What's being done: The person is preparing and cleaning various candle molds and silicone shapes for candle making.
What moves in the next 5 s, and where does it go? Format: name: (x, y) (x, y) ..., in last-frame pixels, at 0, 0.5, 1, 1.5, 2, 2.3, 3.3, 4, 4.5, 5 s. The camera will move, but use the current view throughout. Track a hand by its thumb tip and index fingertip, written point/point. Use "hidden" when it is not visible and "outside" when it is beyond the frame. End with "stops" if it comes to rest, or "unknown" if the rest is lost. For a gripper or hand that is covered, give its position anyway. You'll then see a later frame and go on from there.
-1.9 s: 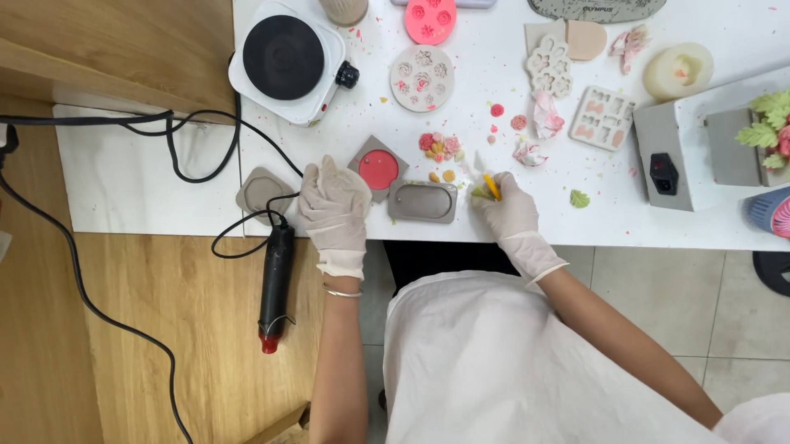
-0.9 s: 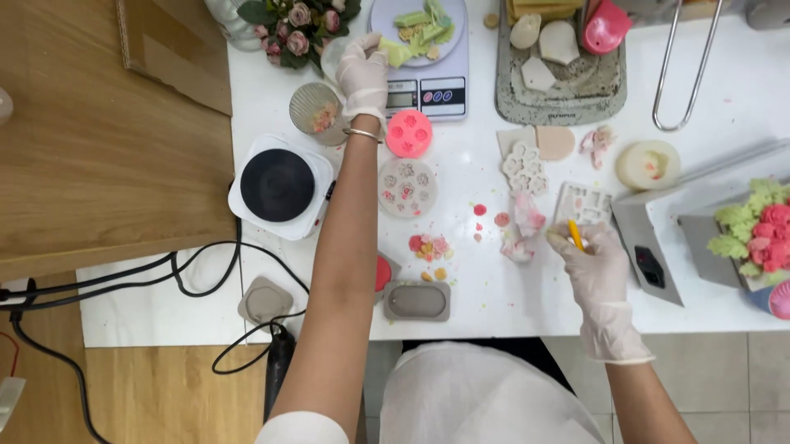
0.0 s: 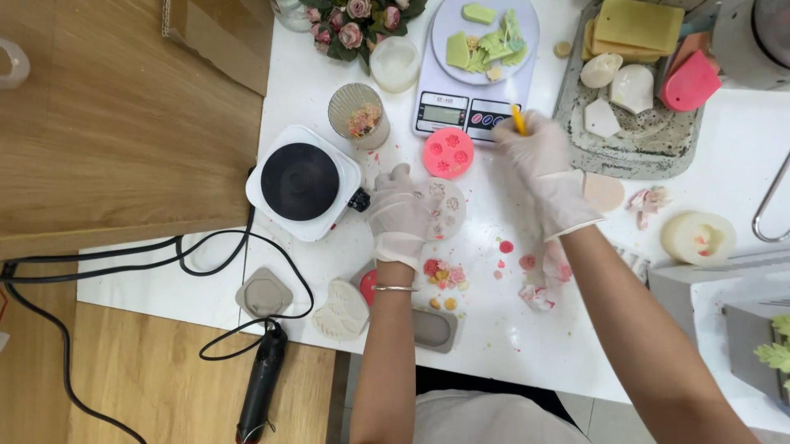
yellow-handled sculpting tool: (518, 121) (546, 158) (564, 263) (497, 299) (546, 317) (584, 319) (571, 263) (636, 342) (669, 356) (645, 379)
round pink silicone mold: (448, 153) (491, 168) (475, 261) (462, 266) (464, 157) (473, 92) stops
round white flower mold: (438, 208) (432, 203) (441, 255) (434, 263) (435, 170) (451, 83) (475, 117) stops
scalloped white flower-cluster mold: (567, 209) (567, 209) (567, 209) (567, 209) (567, 209) (567, 209) (567, 216) (470, 191) stops
large pink-stained crumpled tissue: (557, 260) (557, 260) (557, 260) (557, 260) (557, 260) (557, 260) hidden (595, 315) (645, 319) (595, 346)
twisted pink-stained tissue: (647, 203) (647, 203) (647, 203) (647, 203) (647, 203) (647, 203) (647, 203) (647, 203) (657, 204) (610, 381)
left hand: (435, 192)/(411, 165) (450, 213)/(417, 195) (479, 278)/(443, 247) (467, 281)/(422, 251) (456, 166)/(418, 149) (474, 83)/(421, 81) (567, 211)/(557, 190) (577, 212)/(571, 166) (656, 214)/(648, 208) (606, 403)/(605, 371)
right hand: (496, 132)/(503, 128) (507, 169)/(518, 162) (562, 266)/(556, 246) (501, 304)/(494, 272) (544, 319)/(537, 295) (580, 323)/(579, 296) (557, 268)/(573, 252) (603, 339)/(629, 320) (655, 341)/(669, 331) (625, 375)/(625, 357)

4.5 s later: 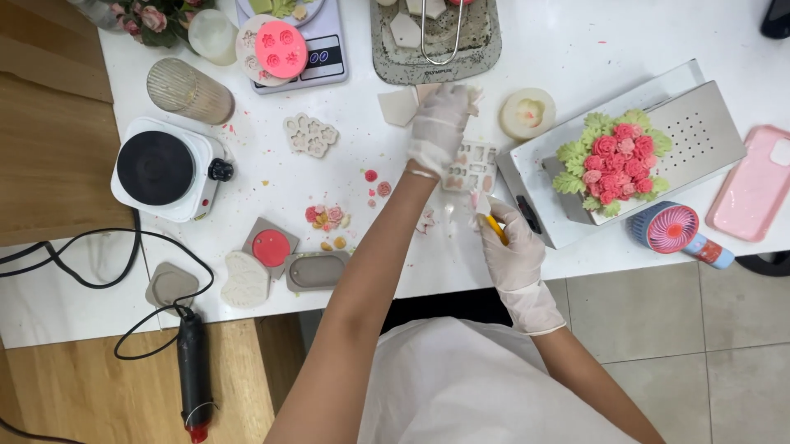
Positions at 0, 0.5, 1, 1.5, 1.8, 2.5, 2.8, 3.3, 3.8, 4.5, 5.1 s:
yellow-handled sculpting tool: (496, 228) (498, 257) (613, 277) (529, 295) (534, 261) (509, 238) (464, 232) (443, 244) (442, 268) (419, 266) (470, 219)
large pink-stained crumpled tissue: (481, 205) (459, 245) (604, 255) (626, 255) stops
small stained tissue wad: (426, 221) (426, 221) (426, 221) (426, 221) (426, 221) (426, 221) (438, 227) (315, 230) (291, 282) (274, 292) (250, 309)
twisted pink-stained tissue: (473, 99) (469, 270) hidden hidden hidden hidden hidden hidden hidden hidden hidden
rectangular white bow mold: (470, 166) (470, 166) (477, 182) (481, 182) (442, 156) (498, 116) (489, 114) stops
left hand: (474, 108)/(466, 105) (462, 288)/(456, 260) (465, 225)/(488, 142) (475, 216)/(467, 159) (444, 192)/(423, 130) (488, 146)/(490, 103) (428, 237)/(428, 225) (324, 235)/(315, 222) (298, 284)/(287, 272) (282, 298)/(272, 284) (248, 314)/(236, 298)
right hand: (481, 218)/(492, 206) (477, 259)/(481, 245) (613, 269)/(617, 251) (524, 298)/(532, 281) (524, 265)/(533, 251) (503, 241)/(499, 231) (471, 240)/(463, 227) (454, 257)/(445, 238) (440, 273)/(438, 257) (409, 273)/(411, 259) (448, 225)/(455, 219)

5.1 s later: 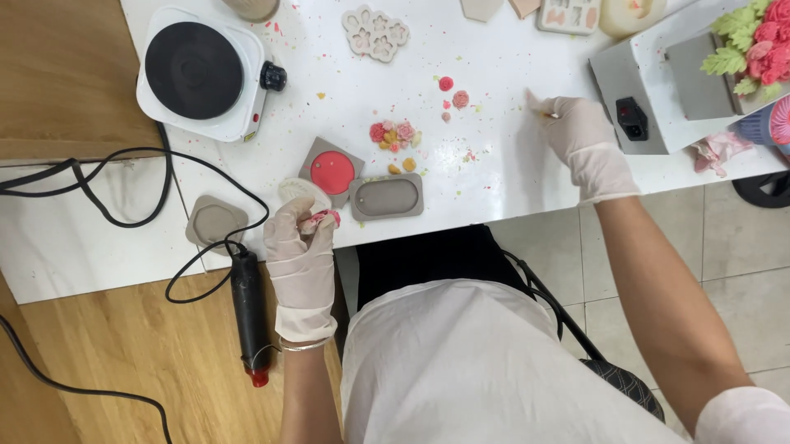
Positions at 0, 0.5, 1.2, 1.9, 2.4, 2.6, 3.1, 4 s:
yellow-handled sculpting tool: (549, 115) (504, 133) (548, 119) stops
small stained tissue wad: (320, 221) (357, 124) (371, 68) stops
small red wax flower: (446, 84) (446, 84) outside outside hidden hidden hidden hidden
small pink wax flower: (460, 99) (460, 99) (451, 87) outside hidden hidden hidden hidden
bunch of pink wax flowers: (393, 133) (393, 133) (393, 133) (393, 133) (393, 133) (393, 133) (386, 126) outside
left hand: (329, 220)/(313, 203) (361, 132)/(343, 102) (436, 72)/(437, 64) outside unknown
right hand: (534, 117)/(536, 113) (498, 144)/(498, 127) (456, 99)/(459, 78) outside outside (413, 88)/(411, 84) (408, 100)/(416, 88) outside

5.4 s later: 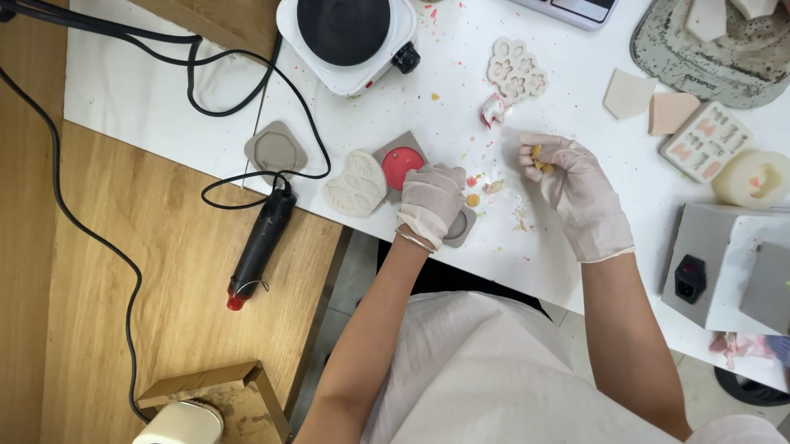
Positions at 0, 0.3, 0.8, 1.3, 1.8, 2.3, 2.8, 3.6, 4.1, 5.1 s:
small yellow wax flowers: (539, 159) (524, 170) (502, 186) (514, 204) (565, 218) (540, 184) (556, 211) outside outside hidden
left hand: (457, 196)/(456, 182) (463, 188)/(462, 181) (462, 183)/(468, 176) (515, 209)/(523, 191) (493, 203)/(490, 187) (477, 204)/(467, 196) (475, 206)/(476, 194) outside (514, 116)/(530, 83) (431, 211)/(436, 191)
right hand: (542, 154)/(529, 144) (518, 180)/(520, 185) (487, 187)/(495, 182) (527, 188)/(517, 184) (565, 197)/(554, 195) (523, 181)/(530, 179) (565, 192)/(557, 197) outside outside (622, 235)/(643, 231)

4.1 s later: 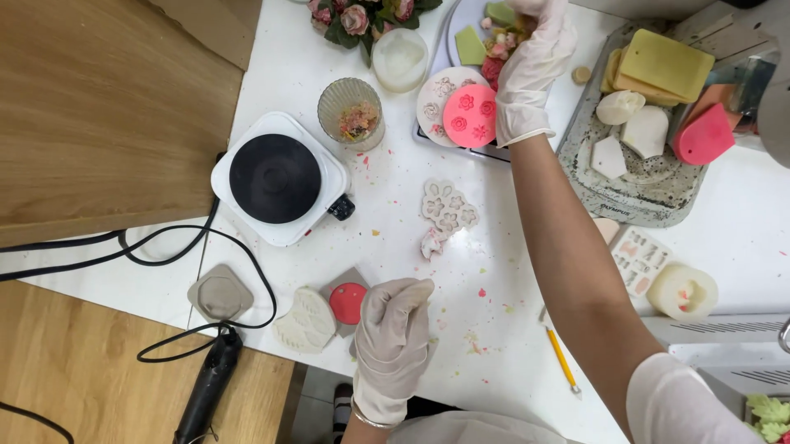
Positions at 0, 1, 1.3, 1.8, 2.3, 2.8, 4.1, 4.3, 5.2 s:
yellow-handled sculpting tool: (560, 355) (560, 355) (542, 367) (445, 374) (418, 379) (416, 382) (403, 390) (404, 388) (433, 405)
gray oblong silicone mold: (371, 376) (378, 372) (408, 375) (411, 359) (415, 347) (415, 349) (420, 352) (418, 355) (397, 366)
left hand: (418, 307)/(425, 287) (368, 355)/(370, 338) (390, 377)/(381, 363) (397, 368)/(404, 337) (402, 357)/(403, 323) (401, 360)/(402, 326) (404, 359)/(409, 340) (403, 364)/(406, 337) (396, 382)/(374, 314)
right hand: outside/(520, 10) (562, 363)/(581, 358) (537, 372)/(555, 364) (436, 378)/(432, 354) (425, 382)/(420, 360) (422, 389)/(419, 364) (416, 401)/(411, 370) (414, 396)/(407, 367) (431, 419)/(412, 380)

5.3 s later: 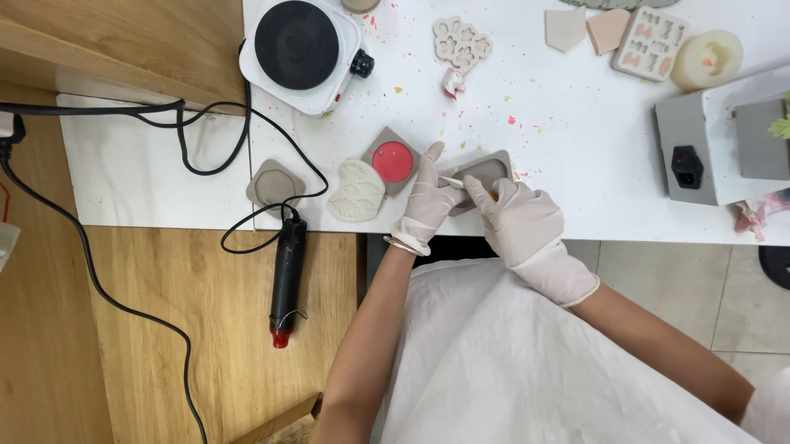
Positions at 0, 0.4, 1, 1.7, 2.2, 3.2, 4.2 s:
yellow-handled sculpting tool: (489, 194) (504, 169) (624, 131) (524, 129) (548, 108) (523, 155) (592, 145)
gray oblong silicone mold: (476, 181) (468, 190) (439, 174) (387, 183) (371, 209) (387, 199) (389, 192)
left hand: (469, 188)/(438, 143) (464, 192)/(434, 146) (431, 180)/(430, 155) (371, 185)/(364, 173) (360, 209)/(351, 197) (373, 201)/(367, 188) (378, 193)/(372, 180)
right hand: (502, 202)/(474, 169) (508, 186)/(491, 157) (614, 138)/(614, 123) (545, 132)/(543, 111) (546, 135)/(543, 111) (543, 151)/(539, 139) (587, 160)/(590, 150)

